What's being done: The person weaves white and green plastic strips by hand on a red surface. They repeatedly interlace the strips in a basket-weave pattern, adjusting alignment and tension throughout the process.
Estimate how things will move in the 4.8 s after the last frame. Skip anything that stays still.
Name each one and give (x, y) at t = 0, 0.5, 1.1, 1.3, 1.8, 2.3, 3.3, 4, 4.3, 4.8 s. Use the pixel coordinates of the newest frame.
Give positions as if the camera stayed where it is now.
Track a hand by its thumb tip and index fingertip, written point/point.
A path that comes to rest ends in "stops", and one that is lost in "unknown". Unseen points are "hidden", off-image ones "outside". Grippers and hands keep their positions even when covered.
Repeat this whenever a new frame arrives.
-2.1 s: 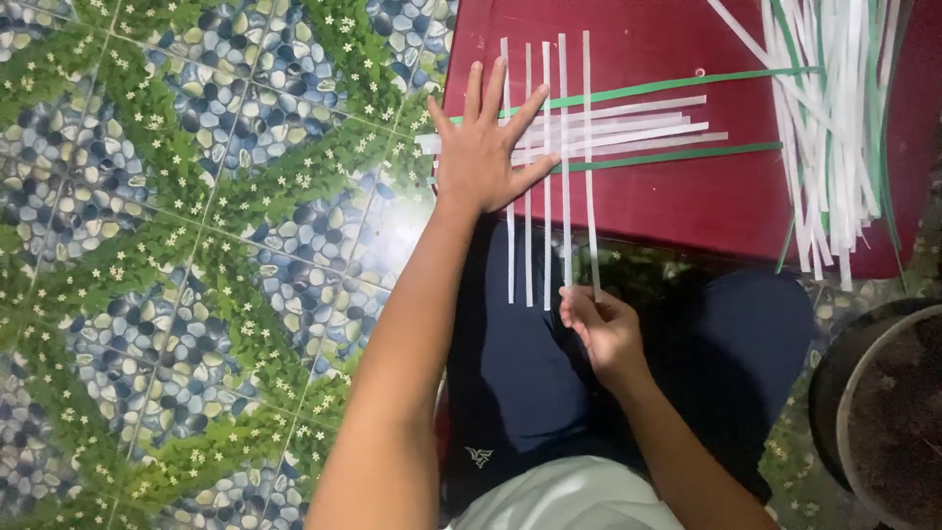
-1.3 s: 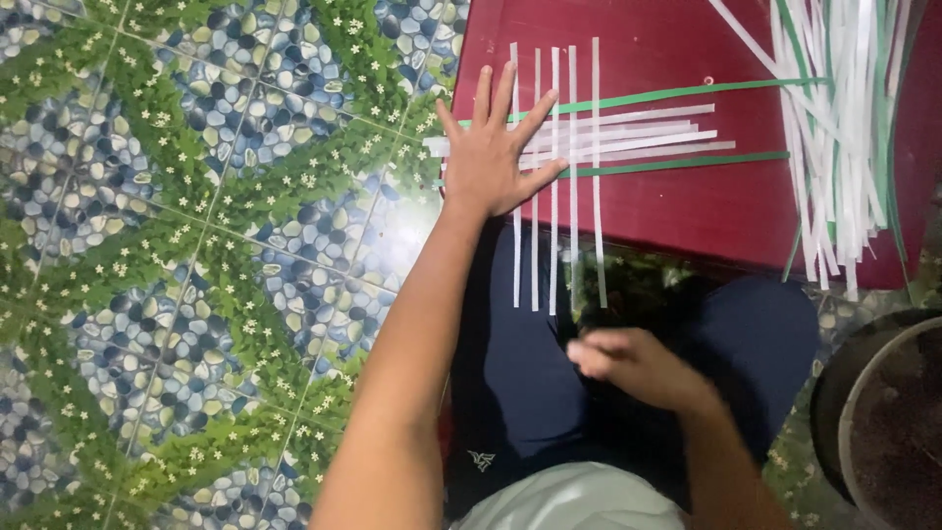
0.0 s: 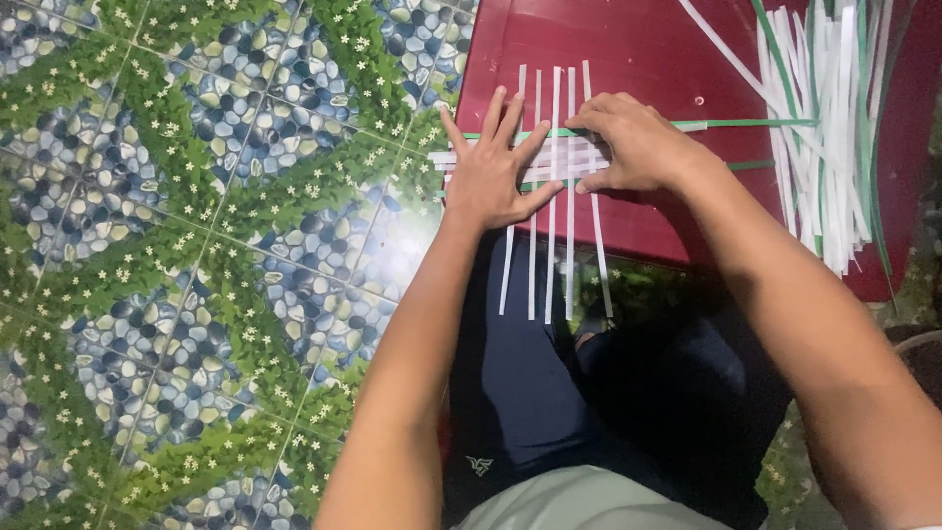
white plastic strip: hidden hidden hidden hidden hidden hidden hidden hidden (845, 144) (937, 228)
left hand: (563, 182)/(552, 122) (564, 191)/(552, 124) (563, 187)/(550, 130) (563, 188)/(551, 131) (564, 186)/(551, 130) (566, 187)/(552, 130) (564, 189)/(550, 130) (440, 230)/(454, 188) (419, 309)/(432, 285) (463, 265)/(461, 228)
right hand: (582, 194)/(568, 123) (584, 188)/(568, 128) (584, 193)/(573, 132) (597, 210)/(586, 120) (591, 215)/(587, 131) (590, 209)/(602, 127) (607, 215)/(638, 156) (789, 219)/(797, 223) (868, 254)/(840, 252) outside

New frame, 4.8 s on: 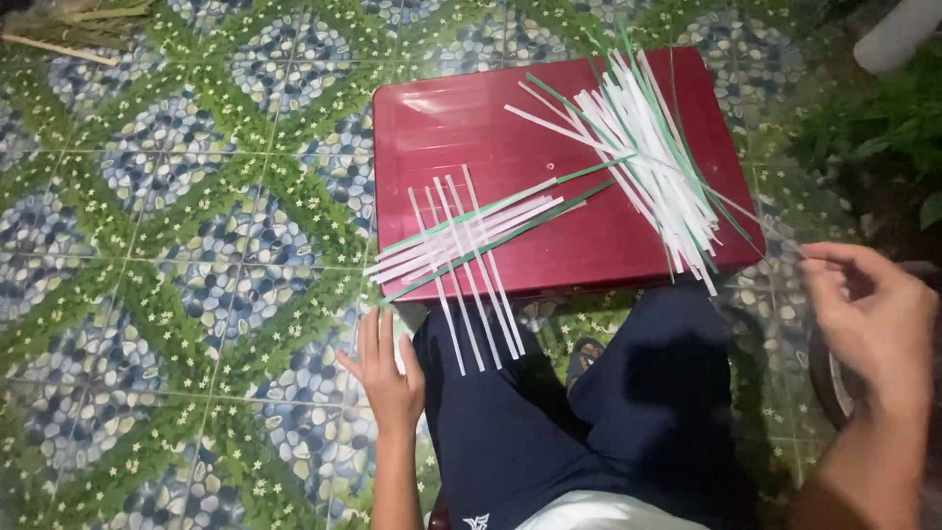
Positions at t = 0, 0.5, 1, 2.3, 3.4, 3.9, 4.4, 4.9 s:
white plastic strip: (721, 197) (662, 223) (634, 215) (649, 230) (667, 189) (580, 163) (446, 235) (480, 206)
left hand: (404, 340)/(393, 311) (468, 321)/(458, 286) (399, 271)/(381, 235) (500, 232)/(493, 197) (501, 239)/(491, 199) (454, 202)/(443, 165) (482, 248)/(473, 211) (480, 238)/(476, 207)
right hand: (813, 264)/(802, 253) (731, 296)/(723, 280) (709, 296)/(700, 282) (726, 304)/(705, 293) (731, 267)/(729, 256) (625, 258)/(616, 243) (505, 259)/(499, 239) (532, 229)/(530, 213)

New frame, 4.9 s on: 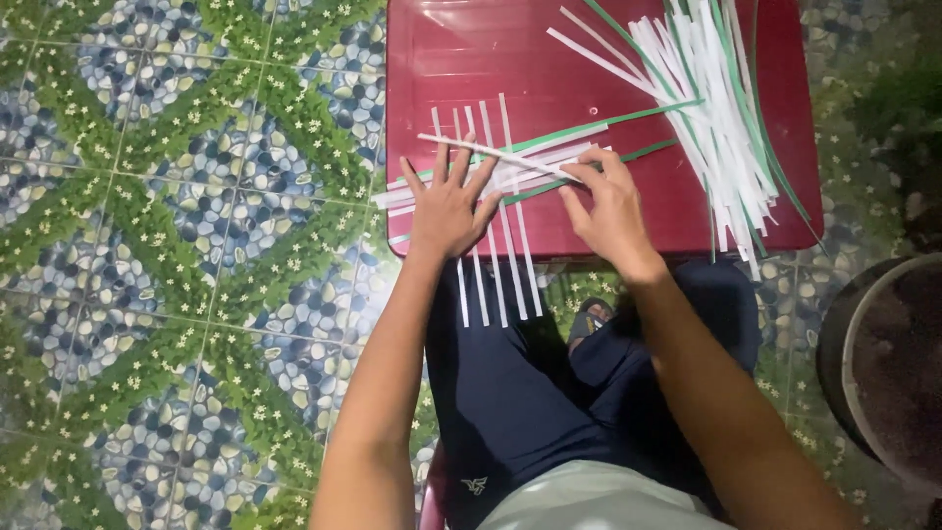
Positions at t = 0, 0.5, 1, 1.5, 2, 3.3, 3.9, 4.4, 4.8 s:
white plastic strip: (505, 156) (475, 187) (478, 155) (560, 135) (757, 278) (688, 267) (681, 266) (641, 279) (621, 270)
right hand: (562, 189)/(562, 170) (531, 199)/(536, 190) (530, 191)/(541, 191) (613, 181)/(604, 169) (750, 258)/(729, 211) (635, 201)/(630, 208) (622, 195)/(618, 205) (617, 212)/(610, 201) (597, 202)/(583, 195)

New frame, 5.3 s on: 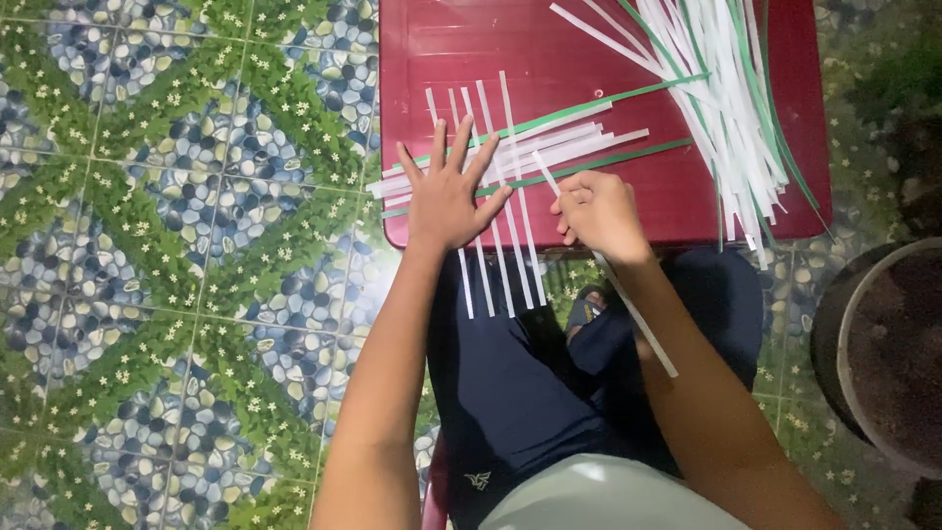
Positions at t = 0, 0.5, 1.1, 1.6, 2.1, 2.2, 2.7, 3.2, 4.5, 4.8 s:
white plastic strip: (603, 265) (604, 264) (589, 272) (586, 269) (595, 268) (595, 268) (595, 268) (599, 266) (597, 270) (577, 264)
left hand: (510, 187)/(498, 136) (514, 182)/(500, 131) (556, 209)/(552, 160) stops
right hand: (568, 200)/(556, 196) (565, 200)/(556, 193) (564, 201)/(557, 203) (610, 148)/(608, 141) (600, 136)/(606, 127) (595, 129)/(602, 121) (576, 122)/(576, 110) (585, 104)/(578, 101) (587, 174)/(594, 150) (583, 273)/(592, 268)

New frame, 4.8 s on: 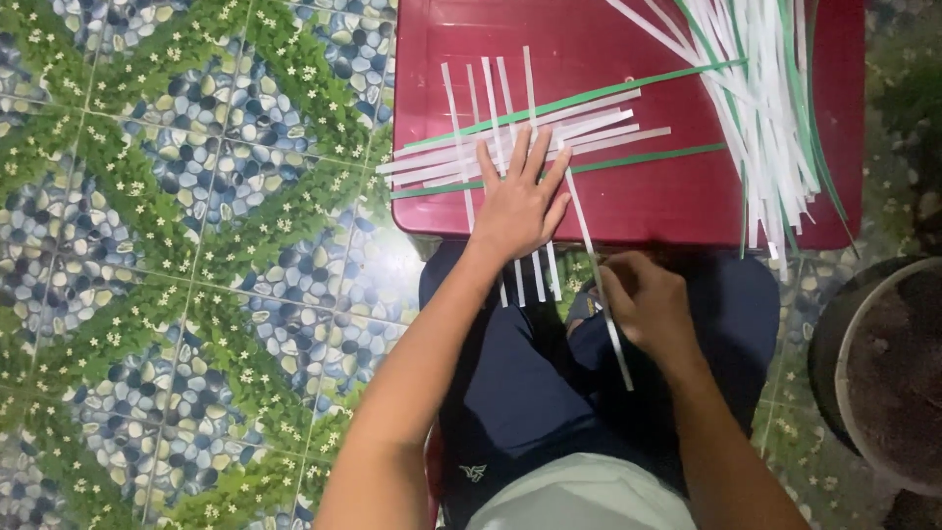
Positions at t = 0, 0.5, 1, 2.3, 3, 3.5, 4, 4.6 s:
right hand: (597, 270)/(607, 265) (586, 263)/(588, 260) (582, 260)/(589, 257) (618, 113)/(614, 105) (606, 117)/(623, 107) (630, 104)/(627, 120) (622, 109)/(622, 123) (568, 109)/(569, 102)

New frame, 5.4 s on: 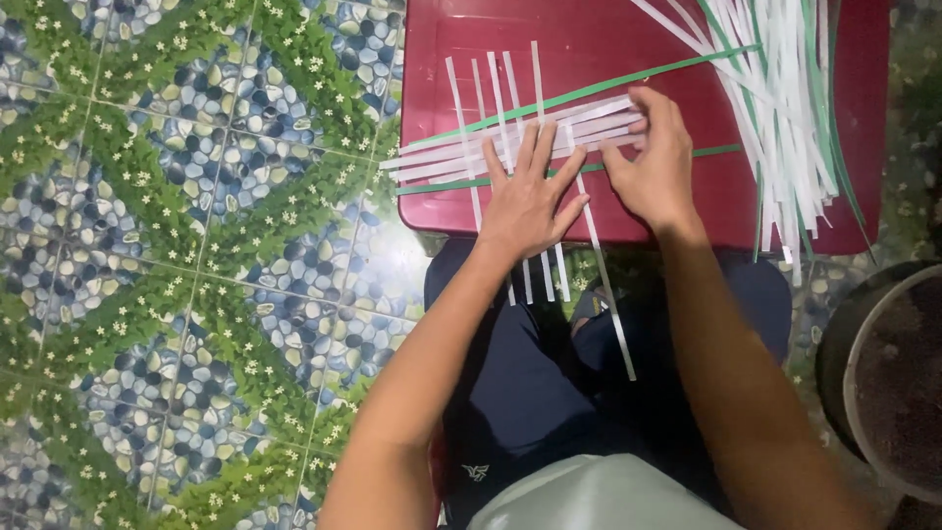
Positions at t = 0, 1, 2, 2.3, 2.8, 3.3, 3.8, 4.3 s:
white plastic strip: (598, 252) (598, 239) (594, 234) stops
left hand: (588, 195)/(586, 146) (594, 198)/(587, 147) (592, 197)/(587, 147) (594, 198)/(590, 145) (590, 195)/(577, 133) stops
right hand: (606, 143)/(628, 92) (600, 269)/(599, 270) (598, 264)/(594, 269) (594, 260)/(591, 263) (593, 264)/(594, 268) (646, 79)/(665, 49) (589, 96)/(598, 89) (589, 108)/(591, 95)

